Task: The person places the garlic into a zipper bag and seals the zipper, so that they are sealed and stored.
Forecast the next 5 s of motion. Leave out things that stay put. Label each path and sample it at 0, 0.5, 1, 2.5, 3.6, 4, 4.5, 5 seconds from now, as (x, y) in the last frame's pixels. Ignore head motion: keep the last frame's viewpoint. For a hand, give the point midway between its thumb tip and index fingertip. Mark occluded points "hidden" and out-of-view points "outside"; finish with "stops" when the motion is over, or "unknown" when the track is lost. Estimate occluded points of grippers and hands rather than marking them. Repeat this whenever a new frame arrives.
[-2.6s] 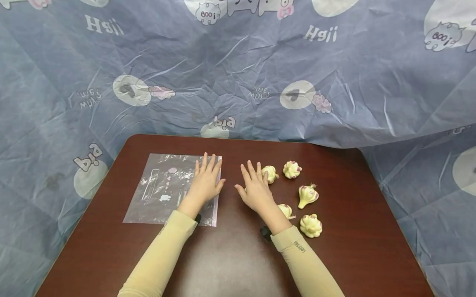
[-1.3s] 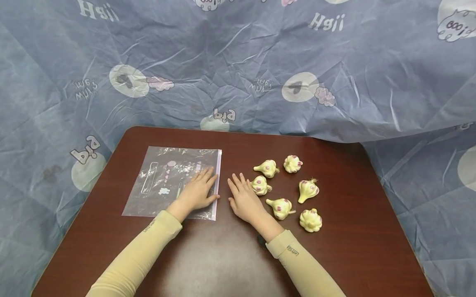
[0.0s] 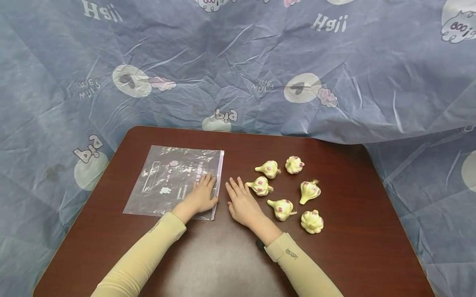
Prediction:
right hand: (233, 193) (226, 195) (224, 191) (220, 186) (217, 189) (216, 192) stops

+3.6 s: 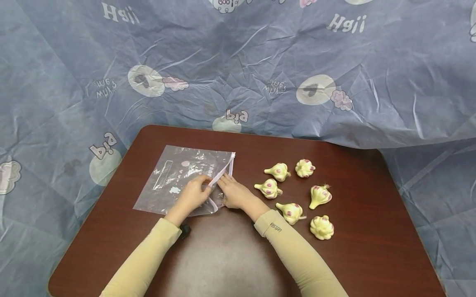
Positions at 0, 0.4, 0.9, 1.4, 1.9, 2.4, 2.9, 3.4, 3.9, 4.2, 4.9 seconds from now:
left hand: (216, 184) (220, 183) (208, 178) (206, 178) (215, 178) (208, 171) (211, 171) (218, 172) stops
right hand: (225, 190) (225, 192) (225, 193) (225, 195) (225, 193) (227, 195) (229, 194) (228, 188) (231, 180) (248, 172) (313, 179)

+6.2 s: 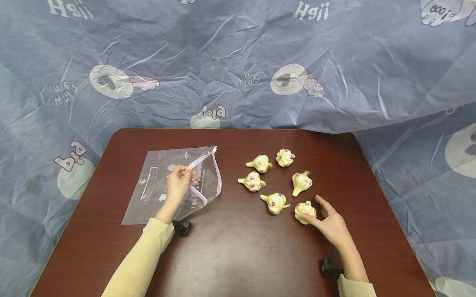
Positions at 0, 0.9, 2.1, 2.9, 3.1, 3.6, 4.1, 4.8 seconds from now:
garlic bulb: (305, 213) (306, 213) (287, 180) (228, 170) (219, 174) (212, 181) (209, 182) (207, 181)
right hand: (316, 205) (312, 211) (292, 179) (233, 169) (223, 172) (214, 179) stops

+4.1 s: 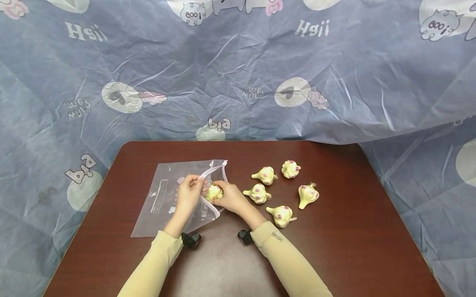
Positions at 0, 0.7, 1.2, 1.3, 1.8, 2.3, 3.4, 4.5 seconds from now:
garlic bulb: (308, 195) (308, 195) (308, 195) (308, 195) (308, 195) (308, 195) (308, 193) (306, 184)
right hand: (218, 193) (220, 190) (249, 181) (256, 180) (292, 178) (319, 183) (315, 189) (312, 180)

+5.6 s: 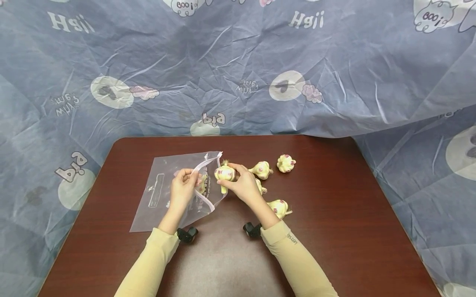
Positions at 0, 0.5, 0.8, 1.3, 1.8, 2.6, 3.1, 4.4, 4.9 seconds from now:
garlic bulb: (225, 175) (214, 185) (214, 187) (211, 190) (206, 193) stops
garlic bulb: (278, 209) (278, 209) (278, 209) (278, 209) (278, 209) (278, 209) (278, 209) (278, 209) (278, 197)
right hand: (228, 173) (217, 182) (215, 185) (217, 185) (236, 176) (279, 181) (284, 191) (281, 207) (281, 196)

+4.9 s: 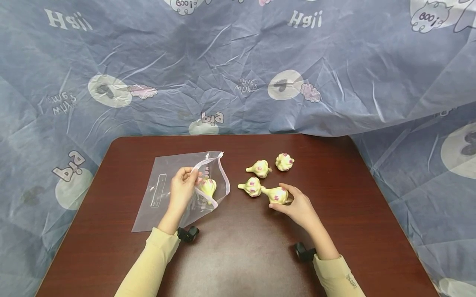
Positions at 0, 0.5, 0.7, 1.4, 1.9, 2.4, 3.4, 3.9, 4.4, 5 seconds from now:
garlic bulb: (277, 196) (253, 176) (243, 175) (222, 185) (214, 187) stops
garlic bulb: (252, 187) (252, 187) (252, 187) (252, 187) (252, 187) (252, 187) (252, 187) (252, 187) (253, 186) (241, 181)
right hand: (280, 194) (258, 176) (247, 175) (225, 185) (217, 187) (217, 186) (260, 169) (258, 182) (258, 184) (247, 180)

